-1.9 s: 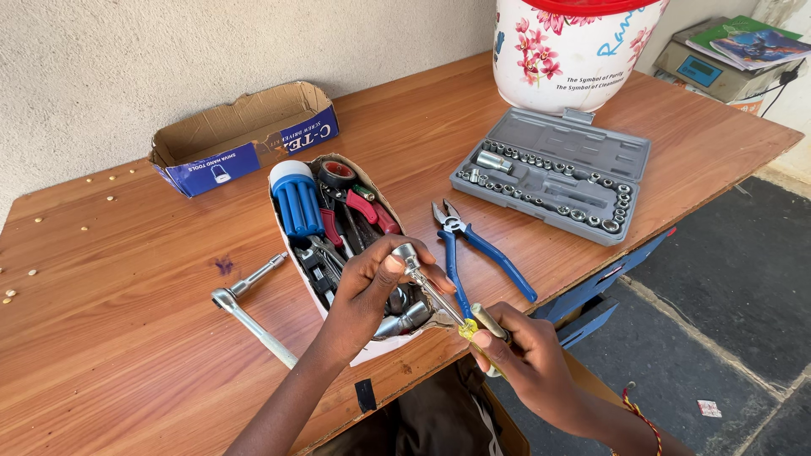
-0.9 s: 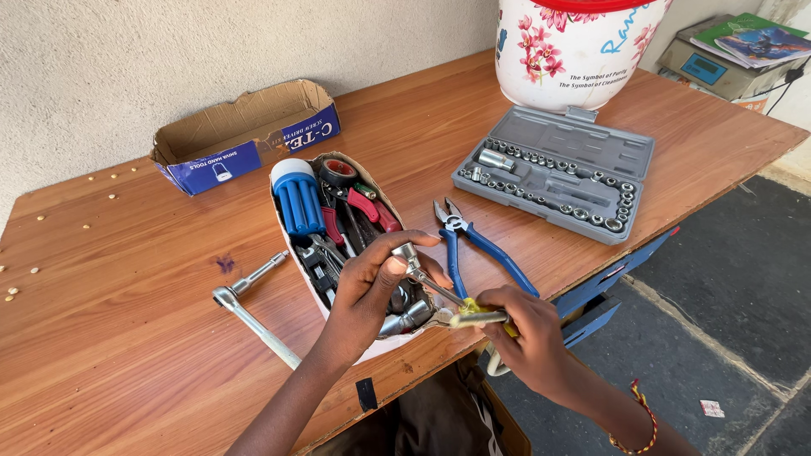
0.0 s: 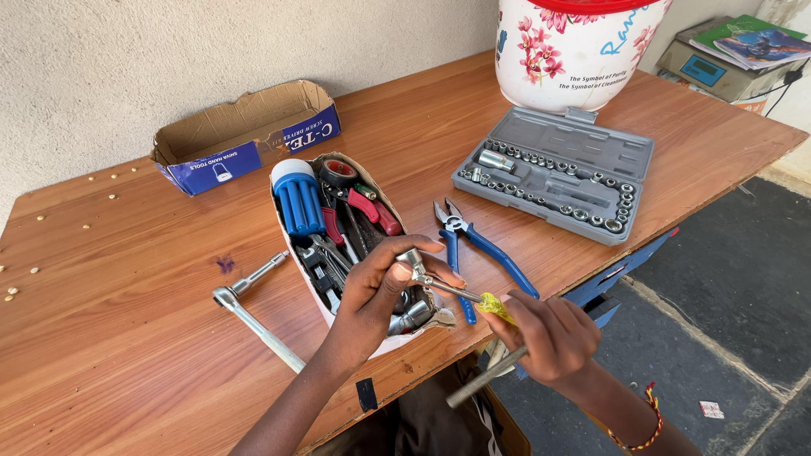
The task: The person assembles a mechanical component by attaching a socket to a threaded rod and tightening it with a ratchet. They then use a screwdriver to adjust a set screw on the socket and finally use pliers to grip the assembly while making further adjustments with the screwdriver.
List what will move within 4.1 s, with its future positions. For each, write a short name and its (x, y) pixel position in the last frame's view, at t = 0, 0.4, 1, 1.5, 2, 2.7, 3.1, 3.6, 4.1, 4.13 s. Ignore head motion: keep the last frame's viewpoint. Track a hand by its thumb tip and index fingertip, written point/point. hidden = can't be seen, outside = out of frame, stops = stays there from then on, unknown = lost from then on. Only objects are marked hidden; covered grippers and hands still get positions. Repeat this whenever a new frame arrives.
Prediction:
yellow-handled screwdriver with socket on its tip: (469, 296) (468, 299) (468, 300) (470, 305) (465, 290) (467, 284) (473, 287) (474, 292) (442, 314) (445, 315)
long threaded metal rod: (495, 370) (542, 344) (550, 316) (543, 302) (520, 340) (526, 341) (539, 338) (528, 353) (500, 365) (499, 367)
left hand: (404, 265)/(438, 248) (401, 263)/(434, 244) (403, 262)/(432, 241) (404, 258)/(429, 243) (404, 259)/(433, 238) (412, 254)/(427, 236) (420, 260)/(437, 238) (423, 259)/(444, 234) (380, 265)/(426, 259) (375, 265)/(425, 263)
right hand: (484, 315)/(509, 299) (490, 316)/(492, 308) (495, 310)/(489, 323) (496, 309)/(484, 327) (478, 310)/(489, 295) (487, 307)/(500, 295) (495, 309)/(506, 298) (491, 315)/(505, 305) (457, 339)/(469, 327) (456, 342)/(467, 329)

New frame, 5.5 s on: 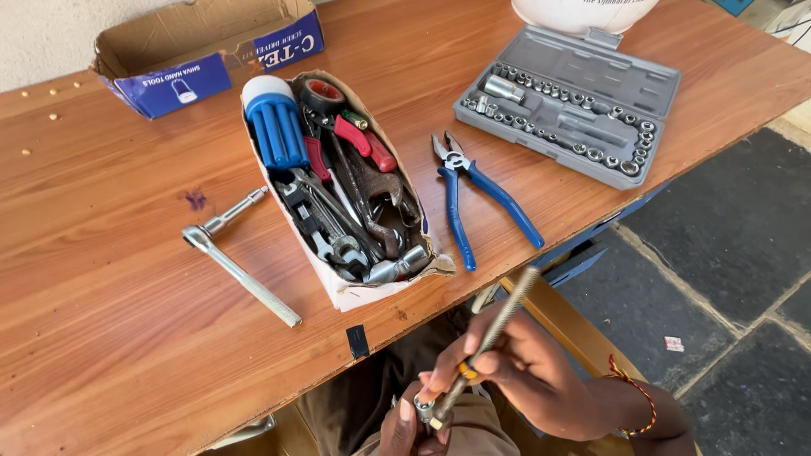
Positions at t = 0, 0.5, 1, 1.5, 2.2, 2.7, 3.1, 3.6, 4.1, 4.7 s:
yellow-handled screwdriver with socket on its tip: (424, 412) (426, 434) (431, 435) (431, 426) (409, 400) (388, 389) (307, 341) (274, 344) (296, 352) (262, 315)
long threaded metal rod: (484, 346) (465, 362) (449, 363) (448, 339) (454, 352) (444, 322) (343, 267) (278, 263) (273, 242) (235, 191)
left hand: (398, 401)/(448, 394) (388, 421)/(452, 407) (410, 419)/(450, 403) (438, 418)/(404, 361) (411, 399)/(404, 385) (395, 386)/(383, 381) (316, 347)/(319, 334) (281, 347)/(298, 341) (299, 355)/(301, 345) (272, 316)/(273, 311)
right hand: (489, 359)/(474, 349) (464, 373)/(455, 365) (446, 378)/(437, 368) (443, 358)/(433, 359) (429, 388)/(428, 370) (398, 381)/(420, 347) (296, 315)/(299, 319) (265, 326)/(204, 305) (276, 315)/(261, 295) (235, 271)/(219, 262)

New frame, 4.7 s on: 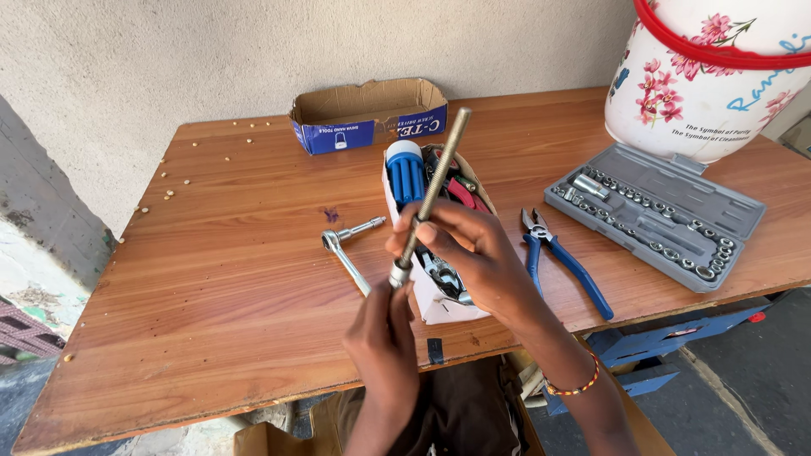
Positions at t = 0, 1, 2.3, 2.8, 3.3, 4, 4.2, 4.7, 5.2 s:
yellow-handled screwdriver with socket on its tip: (394, 286) (377, 290) (381, 302) (382, 297) (377, 284) stops
long threaded metal rod: (432, 186) (394, 180) (382, 177) (385, 176) (400, 168) (369, 155) (363, 158) (361, 158) (375, 156)
left hand: (401, 288)/(401, 286) (382, 296)/(386, 275) (387, 314)/(398, 315) (381, 313)/(385, 302) (382, 298)/(374, 287) (379, 304)/(374, 288) (381, 304)/(375, 292) (386, 304)/(375, 292) (388, 297)/(373, 292)
right hand: (421, 233)/(401, 230) (401, 215)/(365, 218) (388, 215)/(367, 225) (385, 217)/(371, 227) (375, 218)/(371, 215) (378, 192)/(355, 196) (373, 196)/(356, 198) (366, 197)/(358, 196) (377, 195)/(369, 195)

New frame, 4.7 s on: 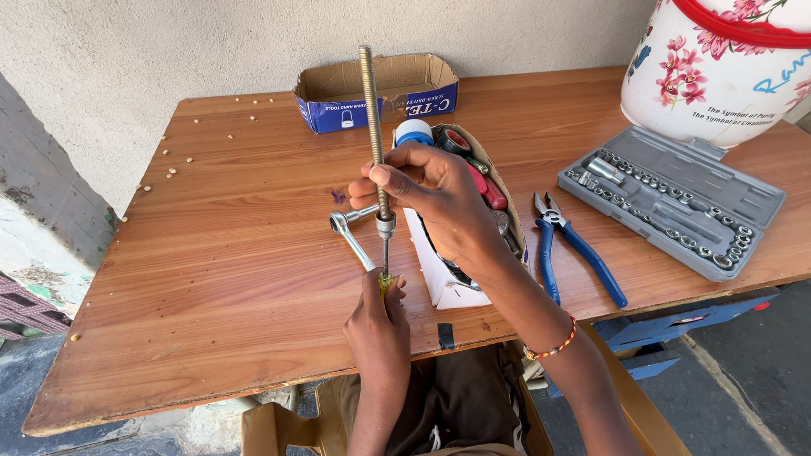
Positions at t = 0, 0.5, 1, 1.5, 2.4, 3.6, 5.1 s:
yellow-handled screwdriver with socket on its tip: (385, 270) (389, 268) (397, 274) (397, 269) (396, 263) (422, 321) (432, 384)
long threaded metal rod: (375, 132) (390, 130) (381, 155) (384, 127) (403, 126) (419, 158) (390, 211)
left hand: (394, 286)/(383, 274) (396, 280)/(381, 274) (408, 285)/(407, 279) (405, 284)/(398, 273) (401, 275)/(387, 272) (413, 329)/(448, 343) (474, 418)/(473, 420)
right hand: (380, 174)/(370, 173) (392, 172)/(382, 172) (395, 193)/(353, 202) (392, 158)/(383, 185) (394, 164)/(381, 183) (421, 190)/(405, 221) (411, 235)/(404, 279)

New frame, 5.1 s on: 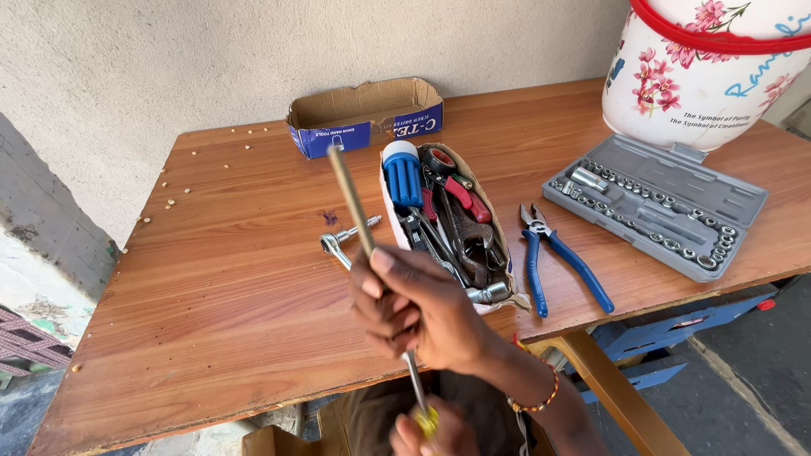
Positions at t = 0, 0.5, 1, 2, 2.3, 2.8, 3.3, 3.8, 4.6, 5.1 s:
yellow-handled screwdriver with socket on its tip: (421, 399) (441, 414) (430, 401) (394, 378) (412, 326) (409, 311) (445, 346) (412, 276) (329, 278) (369, 267)
long threaded metal rod: (364, 233) (382, 248) (394, 239) (373, 212) (386, 190) (394, 174) (474, 232) (414, 142) (372, 171) (419, 152)
left hand: (462, 430)/(462, 433) (473, 435)/(464, 442) (456, 416)/(448, 424) (411, 389)/(418, 389) (401, 329)/(411, 303) (413, 317)/(414, 311) (453, 356)/(445, 340) (377, 278)/(375, 250) (326, 290)/(330, 275) (364, 283)/(369, 259)
right hand: (384, 255)/(381, 297) (407, 273)/(404, 317) (411, 265)/(398, 307) (395, 251)/(366, 291) (417, 214)/(388, 252) (411, 199)/(383, 219) (489, 260)/(453, 283) (431, 167)/(405, 189) (383, 188)/(365, 209) (427, 160)/(404, 175)

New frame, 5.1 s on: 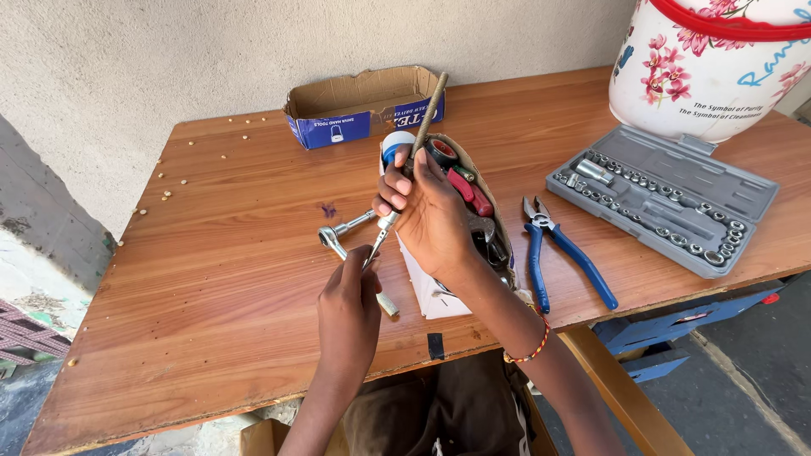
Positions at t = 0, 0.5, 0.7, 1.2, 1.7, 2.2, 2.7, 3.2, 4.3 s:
yellow-handled screwdriver with socket on its tip: (370, 260) (364, 258) (371, 254) (393, 235) (386, 229) (383, 232) (386, 235) (385, 227) (392, 225)
long threaded metal rod: (419, 142) (422, 134) (402, 136) (387, 97) (380, 99) (366, 105) (373, 115) (376, 107) (352, 115)
left hand: (365, 276)/(369, 251) (371, 259)/(371, 252) (383, 249)/(383, 248) (401, 216)/(395, 230) (395, 210)/(388, 222) (393, 210)/(391, 218) (394, 216)/(395, 223) (356, 189)/(348, 174) (366, 149)/(386, 149)
right hand: (428, 150)/(404, 167) (426, 154)/(399, 168) (409, 155)/(385, 170) (395, 116)/(376, 136) (385, 120)/(368, 139) (373, 128)/(359, 147) (384, 140)/(364, 159) (386, 135)/(362, 153) (415, 206)/(411, 195)

